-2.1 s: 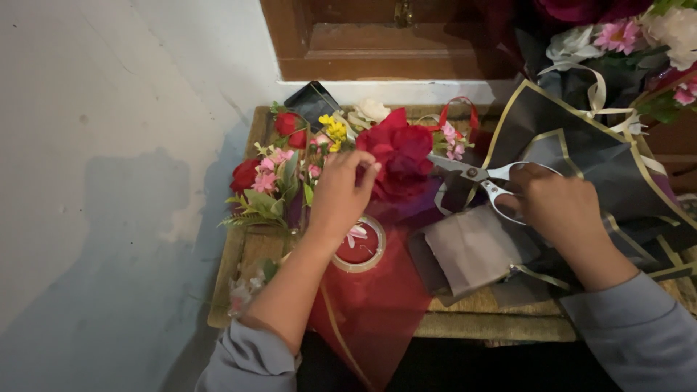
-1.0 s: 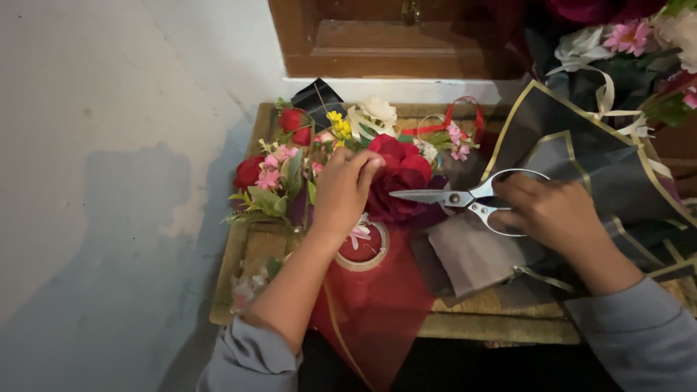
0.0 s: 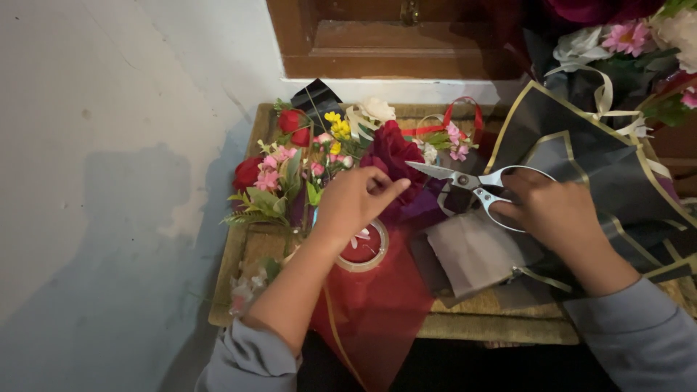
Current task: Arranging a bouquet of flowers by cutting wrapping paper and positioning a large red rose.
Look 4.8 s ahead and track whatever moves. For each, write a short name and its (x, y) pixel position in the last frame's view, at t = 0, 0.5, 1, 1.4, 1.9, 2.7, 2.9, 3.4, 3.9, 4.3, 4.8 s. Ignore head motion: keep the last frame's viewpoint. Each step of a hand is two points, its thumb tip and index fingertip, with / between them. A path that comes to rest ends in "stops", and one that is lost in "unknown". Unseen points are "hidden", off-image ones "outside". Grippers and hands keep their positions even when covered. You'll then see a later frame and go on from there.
silver scissors: (469, 182) (473, 176) (497, 154) (479, 173) (480, 172) (479, 174) (479, 174) (479, 177) (478, 177) (478, 177) (487, 165)
left hand: (410, 183)/(392, 192) (390, 179)/(388, 160) (391, 193)/(399, 156) (388, 195)/(397, 158) (387, 195)/(396, 158) (389, 196)/(396, 157) (385, 185)/(382, 154) (386, 172)/(378, 155) (369, 180)/(379, 178) (380, 168)/(364, 142) (368, 172)/(375, 131)
right hand: (497, 209)/(510, 183) (498, 206)/(515, 191) (514, 189)/(534, 166) (503, 202)/(522, 171) (505, 201)/(520, 171) (504, 204)/(520, 180) (504, 206)/(519, 181) (504, 208)/(519, 187) (503, 209)/(516, 184) (501, 208)/(514, 185) (507, 200)/(526, 179)

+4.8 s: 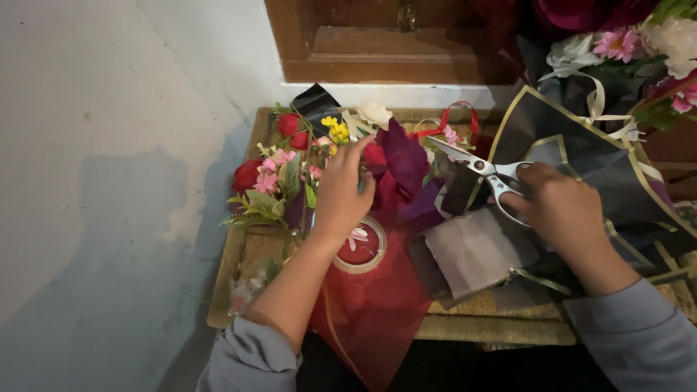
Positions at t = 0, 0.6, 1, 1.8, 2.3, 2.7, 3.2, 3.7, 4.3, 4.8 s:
silver scissors: (484, 168) (456, 198) (466, 185) (456, 200) (454, 205) (456, 198) (465, 186) (458, 198) (474, 168) (448, 198)
large red rose: (399, 163) (395, 170) (393, 171) (406, 176) (407, 178) (391, 175) (394, 175) (394, 178) (389, 155) (397, 161)
left hand: (367, 174)/(374, 134) (398, 172)/(378, 180) (377, 166)/(362, 185) (386, 169)/(365, 189) (388, 172)/(364, 193) (366, 167)/(364, 159) (395, 179)/(386, 169) (384, 171)/(380, 173) (347, 145)/(356, 148) (355, 148)/(362, 149)
right hand: (504, 202)/(522, 182) (484, 225)/(490, 191) (491, 216)/(501, 181) (484, 226)/(487, 191) (486, 227)/(487, 196) (485, 224)/(490, 191) (490, 215)/(500, 182) (489, 220)/(494, 186) (493, 201)/(505, 193) (466, 210)/(462, 189)

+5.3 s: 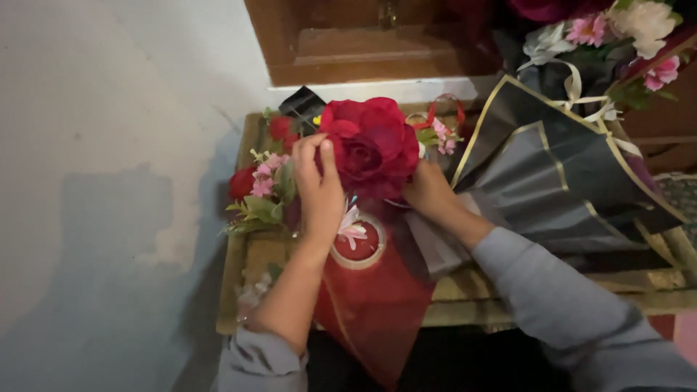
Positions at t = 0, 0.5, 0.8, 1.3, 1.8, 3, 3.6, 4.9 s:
large red rose: (370, 147) (377, 150) (472, 127) outside outside (660, 173) (674, 188) (642, 212)
black gold-edged bouquet wrapper: (539, 183) (539, 183) (539, 183) (594, 192) (602, 190) (554, 199) (533, 192) (522, 196)
left hand: (325, 144)/(330, 141) (329, 132)/(332, 130) (397, 109)/(408, 105) (564, 198)/(551, 184) (572, 207)/(551, 212) (498, 241)/(465, 170) (478, 234)/(442, 171) (477, 235)/(446, 176)
right hand: (395, 185)/(397, 175) (412, 185)/(402, 167) (467, 176)/(458, 167) (600, 180)/(586, 177) (589, 184)/(577, 183) (526, 198)/(516, 194) (546, 210)/(533, 210) (509, 210)/(498, 216)

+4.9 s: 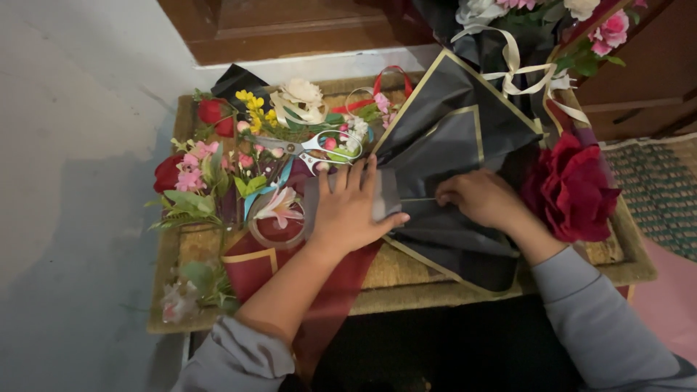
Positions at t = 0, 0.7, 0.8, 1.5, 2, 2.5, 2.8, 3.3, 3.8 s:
large red rose: (570, 189) (533, 172) (532, 169) (530, 176) (506, 175) (561, 164) (610, 178) (604, 188) (580, 164)
left hand: (403, 220)/(371, 159) (403, 219)/(372, 159) (401, 220)/(371, 159) (402, 220)/(371, 160) (401, 220)/(370, 161) (392, 217)/(374, 163) (392, 216)/(376, 156) (395, 210)/(383, 193) (380, 208)/(370, 195)
right hand: (442, 192)/(434, 197) (413, 200)/(407, 205) (413, 195)/(407, 202) (421, 203)/(416, 199) (407, 202)/(398, 207) (450, 189)/(443, 193) (486, 180)/(478, 179) (474, 182)/(461, 192) (456, 201)/(453, 200)

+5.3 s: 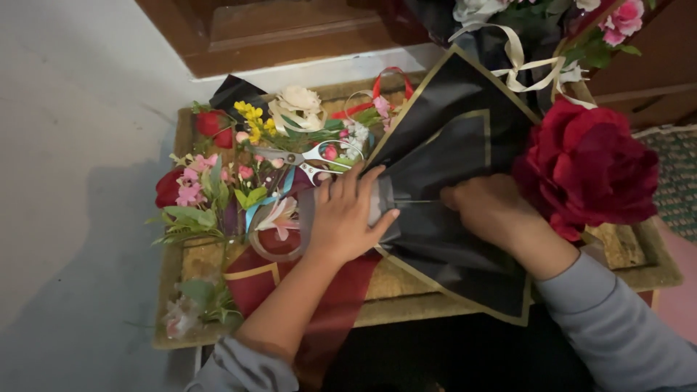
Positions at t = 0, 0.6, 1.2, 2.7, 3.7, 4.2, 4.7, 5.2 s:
large red rose: (587, 169) (582, 170) (573, 172) (530, 177) (508, 169) (505, 174) (498, 178) (490, 182)
right hand: (463, 199)/(448, 209) (458, 200)/(450, 212) (449, 194)/(436, 207) (411, 199)/(409, 203) (432, 200)/(427, 211) (421, 203)/(408, 201) (413, 205)/(398, 204) (409, 206)/(395, 206)

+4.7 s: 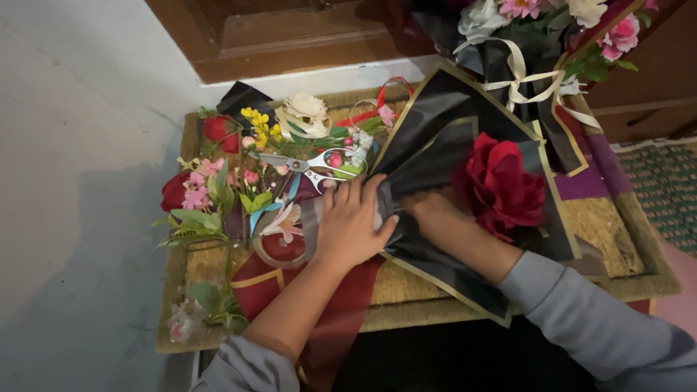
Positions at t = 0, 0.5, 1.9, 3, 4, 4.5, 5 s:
large red rose: (501, 185) (493, 189) (496, 160) (463, 183) (480, 181) stops
black gold-edged bouquet wrapper: (441, 183) (440, 184) (434, 195) (433, 195) (428, 186) stops
left hand: (394, 220)/(379, 175) (394, 220)/(379, 175) (395, 222)/(392, 214) (390, 220)/(383, 218) (392, 223)/(357, 175) stops
right hand: (417, 211)/(402, 210) (413, 212)/(399, 212) (451, 179)/(433, 164) (464, 223)/(456, 169) (411, 214)/(407, 217) (411, 216)/(403, 218) (411, 223)/(401, 221)

